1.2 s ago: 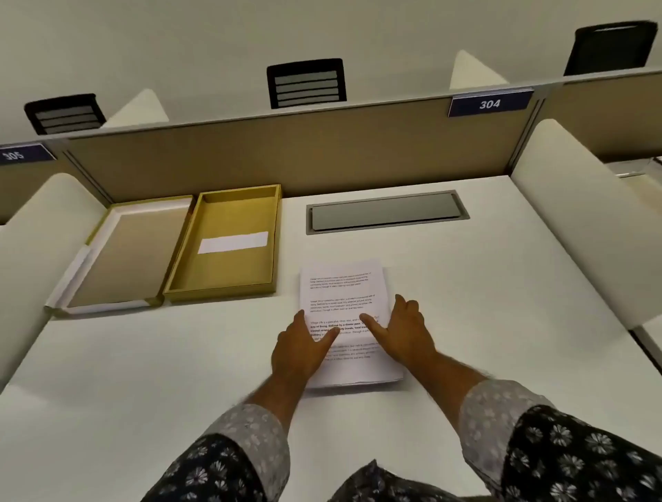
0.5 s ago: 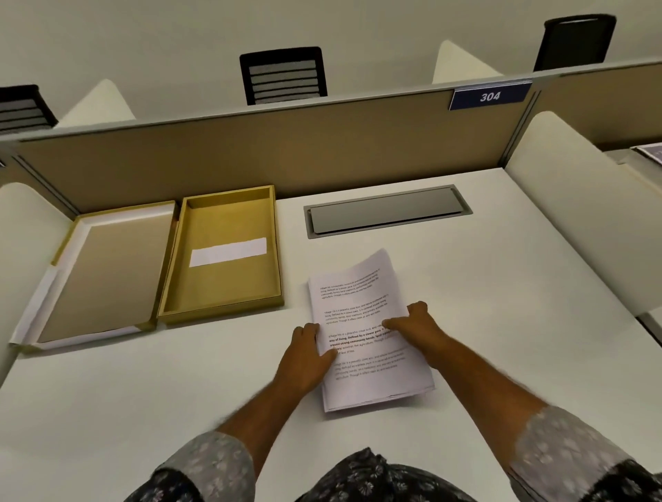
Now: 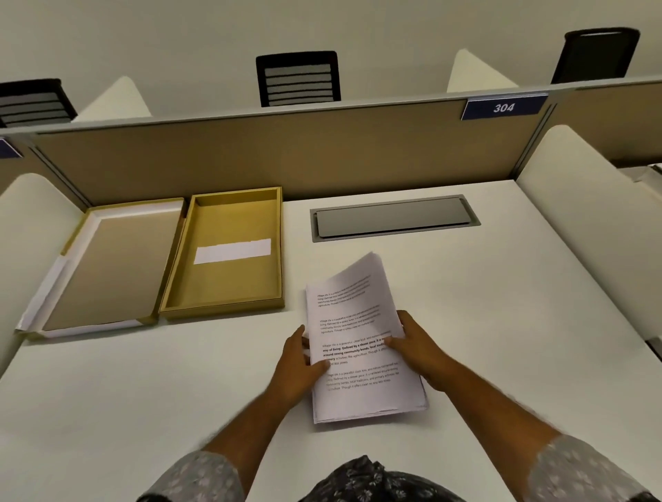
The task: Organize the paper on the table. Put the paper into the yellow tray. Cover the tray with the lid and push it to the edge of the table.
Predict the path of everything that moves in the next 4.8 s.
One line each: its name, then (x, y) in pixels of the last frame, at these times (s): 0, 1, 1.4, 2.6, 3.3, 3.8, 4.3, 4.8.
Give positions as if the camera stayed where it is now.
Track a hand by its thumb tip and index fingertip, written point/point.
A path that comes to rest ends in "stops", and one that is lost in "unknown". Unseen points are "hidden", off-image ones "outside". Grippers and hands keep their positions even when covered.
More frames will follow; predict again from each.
stack of printed paper: (360, 342) (478, 411) (421, 362) (141, 204) (56, 204) (56, 204) hidden hidden
yellow box lid with white panel: (109, 268) (109, 268) (109, 268) (109, 268) (111, 265) (187, 237) (233, 255) (238, 249)
left hand: (328, 361)/(305, 327) (361, 398)/(359, 377) (354, 401)/(344, 372) (207, 279)/(193, 259) (119, 312)/(77, 313) (172, 327)/(157, 293) (183, 315)/(190, 296) (182, 272)/(174, 259)
right hand: (383, 335)/(382, 317) (435, 393)/(418, 358) (425, 387)/(413, 359) (257, 267)/(264, 259) (228, 282)/(226, 276) (202, 256)/(199, 257) (271, 299)/(281, 298) (269, 264)/(283, 254)

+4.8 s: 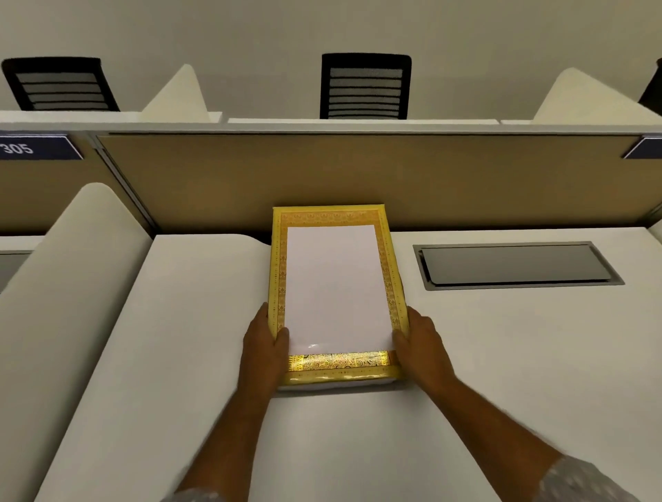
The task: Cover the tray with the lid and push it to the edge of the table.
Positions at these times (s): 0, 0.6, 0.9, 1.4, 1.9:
left hand: (283, 326)/(268, 305) (277, 269)/(269, 274) (285, 274)/(269, 259) (302, 333)/(285, 309) (319, 407)/(286, 375)
right hand: (396, 325)/(406, 310) (370, 285)/(388, 254) (373, 285)/(390, 256) (386, 333)/(399, 294) (418, 404)/(418, 364)

